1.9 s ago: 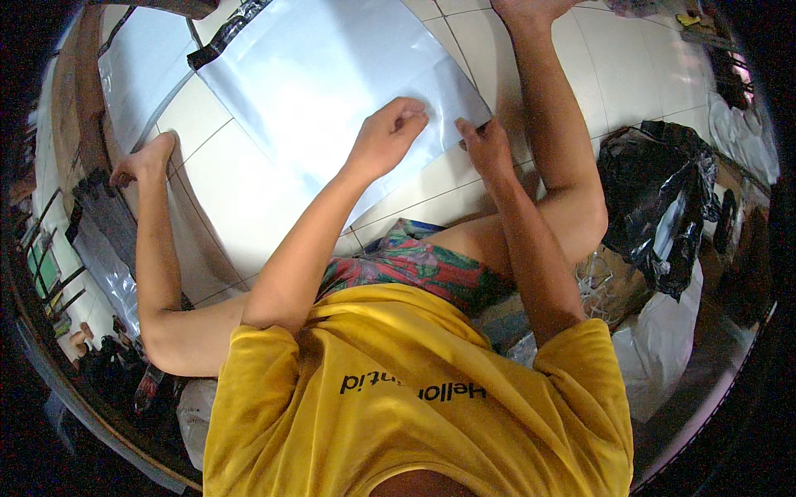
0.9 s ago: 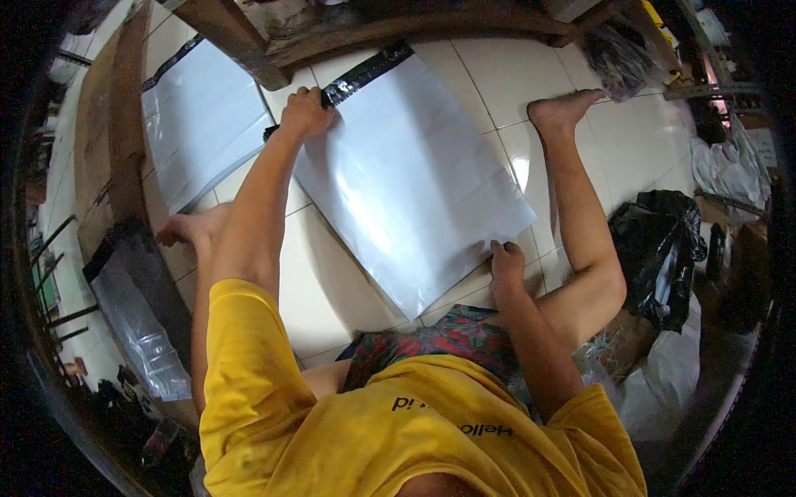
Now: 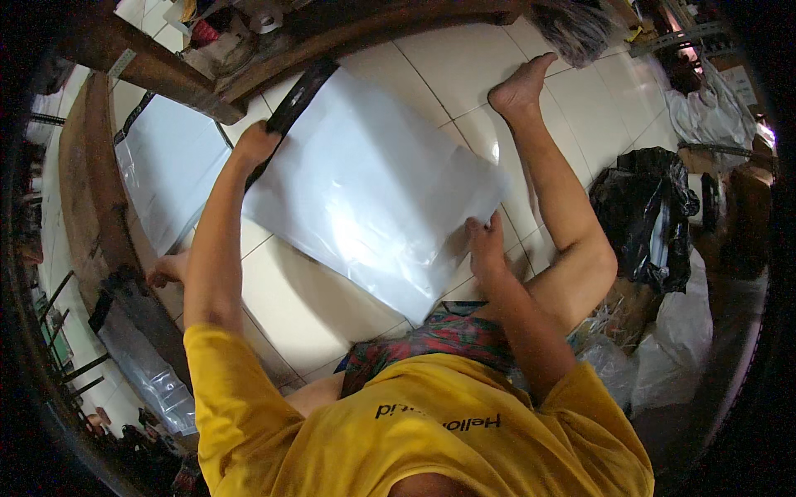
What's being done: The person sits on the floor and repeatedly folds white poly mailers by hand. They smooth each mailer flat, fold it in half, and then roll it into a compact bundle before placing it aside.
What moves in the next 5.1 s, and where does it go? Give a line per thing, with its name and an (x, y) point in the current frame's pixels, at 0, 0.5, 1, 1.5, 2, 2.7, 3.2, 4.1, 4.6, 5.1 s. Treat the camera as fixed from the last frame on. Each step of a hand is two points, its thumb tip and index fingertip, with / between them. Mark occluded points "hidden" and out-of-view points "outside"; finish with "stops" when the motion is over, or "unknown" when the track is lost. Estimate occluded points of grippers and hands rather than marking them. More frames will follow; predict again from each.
stack of white poly mailers with black seal strips: (371, 193) (370, 224) stops
left hand: (274, 137)/(269, 135) (284, 292)/(279, 284) stops
right hand: (471, 217)/(481, 204) (452, 155)/(452, 137) (450, 160)/(454, 143) (448, 165)/(456, 148) (441, 166)/(451, 153) (441, 163)/(448, 154) (448, 161)/(455, 160) (449, 164)/(454, 156) (457, 157)/(459, 157) (462, 163)/(459, 156)

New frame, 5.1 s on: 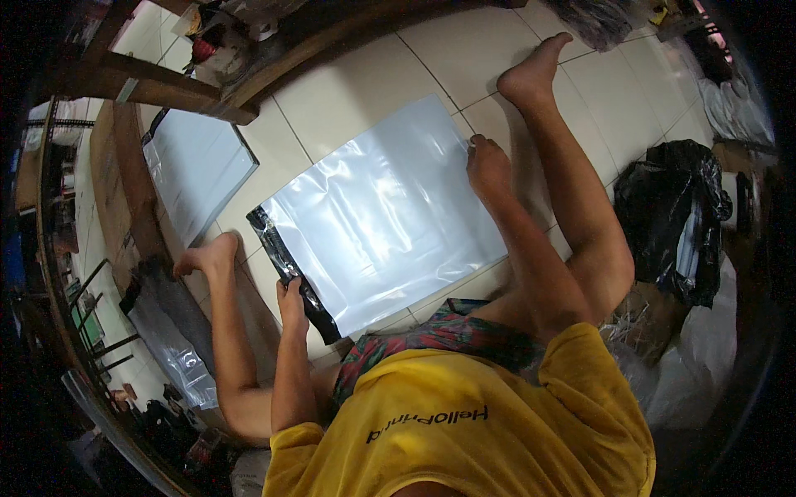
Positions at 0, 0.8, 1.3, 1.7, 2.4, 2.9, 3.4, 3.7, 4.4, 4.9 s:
left hand: (296, 279)/(294, 273) (301, 278)/(291, 270) (302, 264)/(281, 256) (481, 176)/(479, 143) (472, 140)/(459, 104) (428, 268)/(397, 241) (373, 286)/(338, 271) (393, 245)/(362, 223) (323, 204)/(288, 196) (413, 297)/(406, 284)
right hand: (476, 156)/(474, 149) (463, 163)/(468, 141) (453, 209)/(463, 167) (453, 213)/(460, 174) (465, 238)/(470, 197) (469, 233)/(469, 194) (436, 165)/(432, 126) (412, 151)/(406, 108) (418, 149)/(406, 106) (441, 280)/(431, 269)

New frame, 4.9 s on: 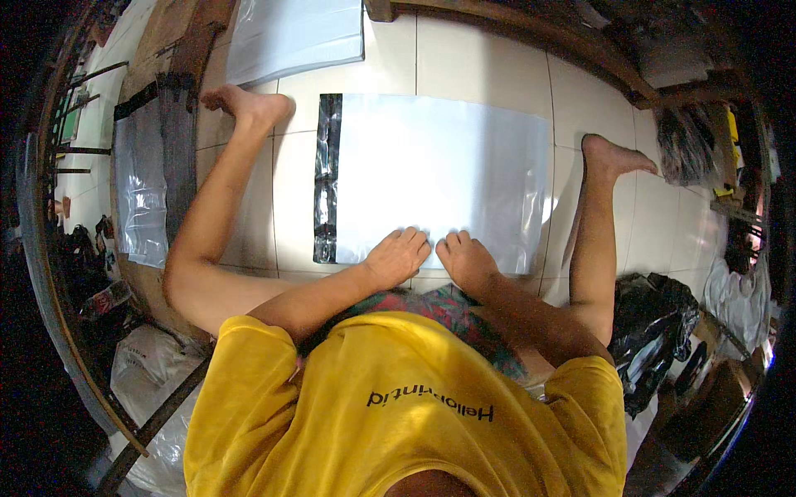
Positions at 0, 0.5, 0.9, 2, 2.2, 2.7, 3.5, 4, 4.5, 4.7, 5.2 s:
stack of white poly mailers with black seal strips: (432, 183) (434, 181) (430, 178) (435, 165) (436, 162) (434, 158) (399, 123) (405, 139) (492, 105) (513, 88) (551, 117)
left hand: (417, 264)/(418, 249) (399, 256)/(405, 246) (392, 248)/(398, 240) (364, 226)/(367, 200) (359, 197)/(358, 182) (404, 198)/(407, 176) (419, 150)/(405, 159) (426, 141)/(396, 136) (463, 181)/(414, 99) (451, 171)/(420, 109) (451, 178)/(429, 125)
right hand: (448, 264)/(447, 249) (454, 260)/(449, 242) (518, 258)/(510, 239) (508, 233)/(502, 205) (518, 218)/(528, 192) (508, 200)/(501, 177) (467, 144)/(464, 114) (419, 212)/(436, 161) (432, 207)/(448, 116) (417, 147)/(457, 88) (448, 166)/(462, 97)

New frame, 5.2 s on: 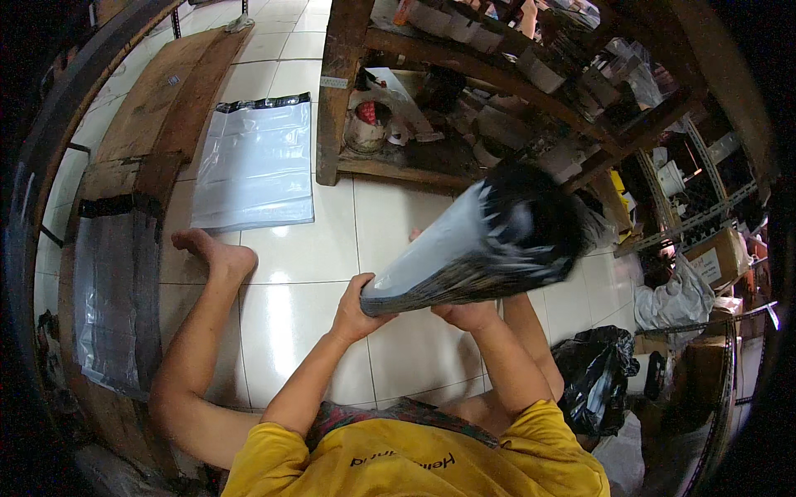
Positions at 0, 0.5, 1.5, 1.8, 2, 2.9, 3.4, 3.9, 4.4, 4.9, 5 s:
stack of white poly mailers with black seal strips: (466, 255) (438, 250) (451, 266) (466, 260) (467, 258) (472, 270) (466, 266) (464, 272) (460, 280) (480, 272) (477, 267)
right hand: (408, 305)/(410, 257) (504, 168)/(502, 66) (404, 174)/(404, 114) (449, 149)/(436, 91) (458, 162)/(449, 101) (467, 181)/(460, 107) (431, 221)/(422, 151) (451, 200)/(446, 144) (485, 228)/(466, 139) (481, 196)/(462, 133) (519, 206)/(492, 138)

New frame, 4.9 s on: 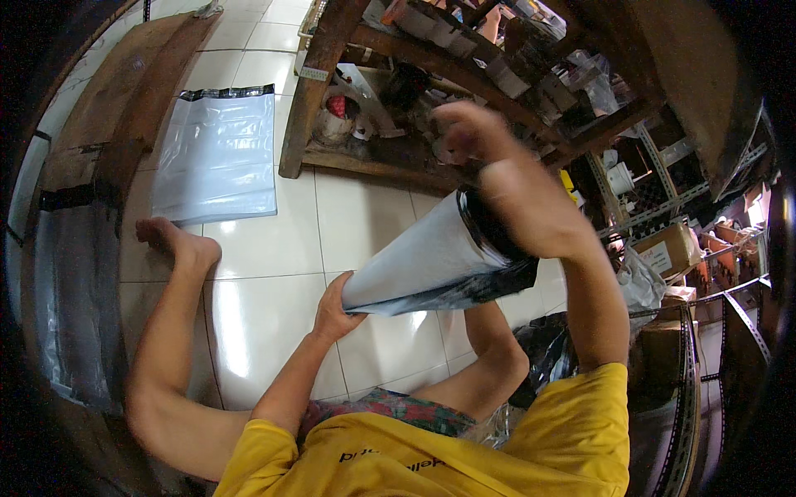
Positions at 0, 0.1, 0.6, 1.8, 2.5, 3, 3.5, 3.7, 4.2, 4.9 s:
stack of white poly mailers with black seal strips: (438, 261) (435, 257) (433, 261) (432, 262) (432, 269) (428, 272) (425, 272) (423, 271) (421, 260) (431, 246)
left hand: (367, 311)/(351, 272) (366, 310)/(349, 272) (365, 310)/(348, 273) (364, 310)/(348, 274) (362, 310)/(348, 275) (362, 309)/(343, 271) (365, 312)/(338, 268) (366, 311)/(336, 265) (367, 305)/(333, 265) (370, 303)/(339, 262)
right hand: (472, 183)/(448, 130) (501, 192)/(477, 136) (480, 220)/(474, 205) (483, 228)/(479, 216) (492, 243)/(483, 225) (485, 249)/(474, 226) (480, 253)/(476, 229) (473, 255)/(467, 234) (460, 226)/(443, 208) (473, 214)/(448, 169)

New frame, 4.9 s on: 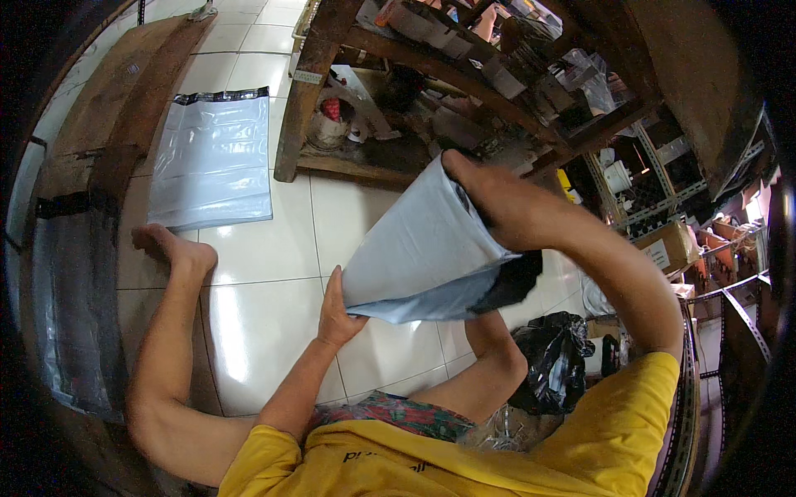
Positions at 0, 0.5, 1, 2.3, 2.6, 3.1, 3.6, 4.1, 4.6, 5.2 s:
right hand: (472, 220)/(445, 175) (473, 199)/(459, 166) (473, 206)/(464, 187) (483, 229)/(452, 196) (479, 201)/(454, 154) (473, 201)/(449, 153) (499, 208)/(485, 156) (485, 178)/(476, 142) (492, 188)/(487, 175) (431, 159)/(428, 133)

